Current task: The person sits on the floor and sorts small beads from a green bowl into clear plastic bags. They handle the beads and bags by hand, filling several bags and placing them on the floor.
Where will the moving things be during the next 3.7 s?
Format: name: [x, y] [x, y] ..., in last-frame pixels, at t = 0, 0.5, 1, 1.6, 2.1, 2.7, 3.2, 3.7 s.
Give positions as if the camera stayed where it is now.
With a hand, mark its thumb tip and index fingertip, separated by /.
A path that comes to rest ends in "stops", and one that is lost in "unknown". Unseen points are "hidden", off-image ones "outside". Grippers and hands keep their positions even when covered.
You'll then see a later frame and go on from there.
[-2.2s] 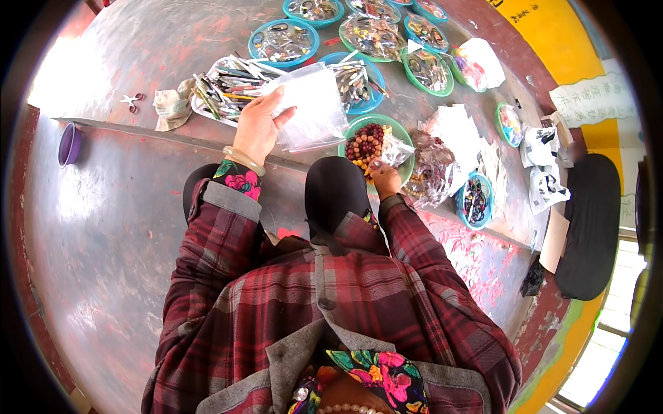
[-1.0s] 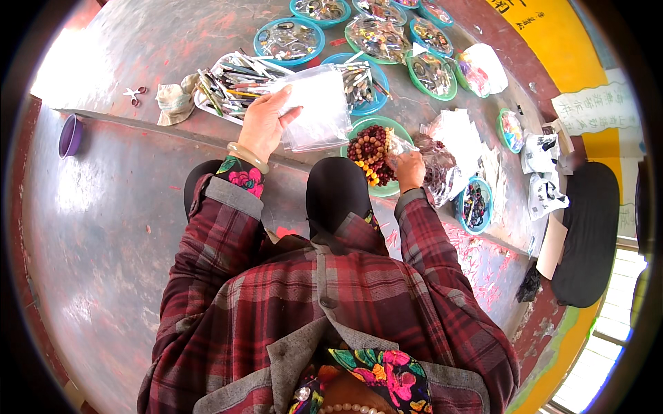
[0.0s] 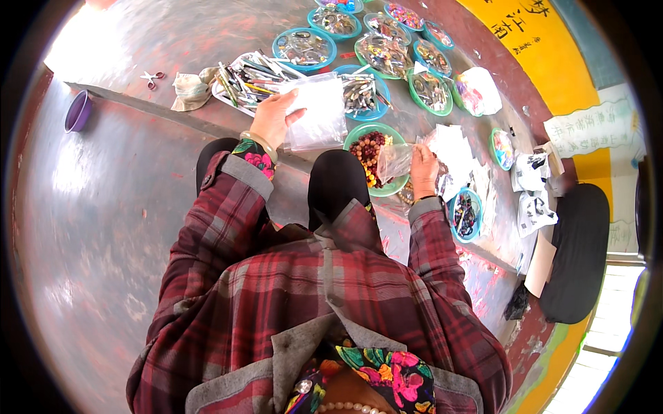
stack of clear plastic bags: [314, 112] [307, 122] [306, 190] [311, 178] [318, 187] [313, 166] [260, 97] [279, 108]
small clear plastic bag: [395, 161] [375, 176] [321, 203] [312, 187] hidden hidden hidden hidden
small clear plastic bag: hidden hidden hidden hidden hidden [456, 200] [424, 187] [431, 185]
left hand: [294, 92]/[297, 93] [287, 104]/[295, 107] [308, 170]/[316, 163] [285, 160]/[294, 155] [291, 169]/[300, 160] [267, 140]/[272, 137] [223, 107]/[227, 106] [241, 110]/[243, 106]
right hand: [415, 148]/[414, 146] [402, 145]/[396, 146] [320, 149]/[313, 142] [350, 156]/[348, 154] [348, 152]/[341, 158] [369, 153]/[373, 146] [441, 190]/[440, 196] [451, 189]/[451, 188]

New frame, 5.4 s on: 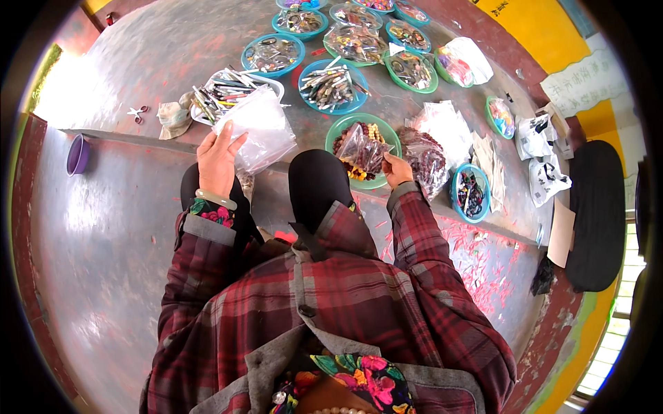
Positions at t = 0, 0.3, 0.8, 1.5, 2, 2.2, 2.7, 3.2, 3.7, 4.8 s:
stack of clear plastic bags: [259, 128] [258, 131] [256, 131] [261, 134] [262, 133] [267, 144] [267, 151] [266, 137] [264, 146] [261, 118]
small clear plastic bag: [363, 148] [361, 145] [369, 141] [382, 130] [310, 148] [269, 168] [259, 162] [255, 151] [251, 162] hidden
left hand: [225, 128]/[233, 123] [226, 128]/[233, 122] [228, 127]/[234, 119] [235, 125]/[243, 119] [235, 120]/[248, 120] [239, 120]/[253, 122] [254, 130]/[262, 124] [242, 128]/[249, 117] [235, 137]/[244, 127] [232, 129]/[246, 118]
right hand: [388, 151]/[386, 153] [384, 147]/[384, 150] [391, 127]/[395, 129] [399, 114]/[402, 114] [321, 125]/[317, 125] [274, 130]/[272, 131] [264, 118]/[259, 111] [275, 118]/[284, 82] [280, 124]/[271, 112] [282, 111]/[280, 100]

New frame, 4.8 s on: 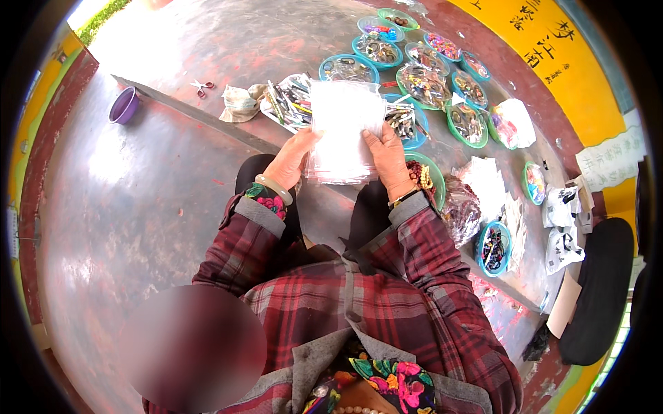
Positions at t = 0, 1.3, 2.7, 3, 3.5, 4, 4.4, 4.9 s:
stack of clear plastic bags: [345, 132] [353, 158] [358, 160] [354, 156] stops
left hand: [321, 133]/[331, 127] [333, 176]/[334, 169] [355, 175]/[359, 157] [354, 172]/[357, 155] [368, 149]/[359, 148] [369, 162]/[358, 163] [374, 166]/[364, 167] [376, 168]/[367, 168]
right hand: [365, 132]/[364, 121] [365, 173]/[363, 158] [357, 180]/[355, 178] [355, 176]/[352, 176] [430, 194]/[428, 187] [469, 219]/[473, 224] [470, 219]/[473, 221] [478, 221]/[482, 217]

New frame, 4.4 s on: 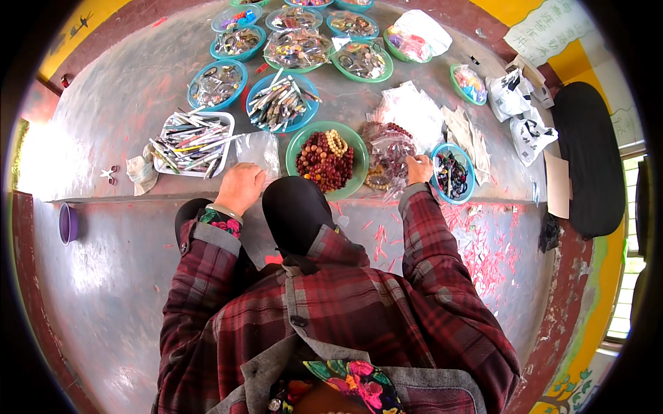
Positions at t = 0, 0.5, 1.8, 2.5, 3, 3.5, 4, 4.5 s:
small clear plastic bag: [394, 158] [399, 154] [318, 153] [325, 147] [334, 147] [335, 135] [346, 142] [341, 141]
dark red bead bracelets: [396, 157] [402, 156] [311, 160] [315, 155] [317, 163] [307, 155] [298, 156] [298, 156]
left hand: [264, 172]/[257, 177] [267, 172]/[260, 177] [283, 146]/[287, 145] [295, 150]/[297, 148] [290, 150]/[293, 148] [288, 153]/[292, 152] [285, 149]/[289, 149] [290, 143]/[293, 134]
right hand: [410, 158]/[416, 158] [418, 158]/[421, 152] [345, 149]/[340, 146] [347, 128]/[348, 129] [339, 117]/[341, 117] [343, 109]/[345, 108] [369, 112]/[371, 115] [332, 127]/[332, 125]

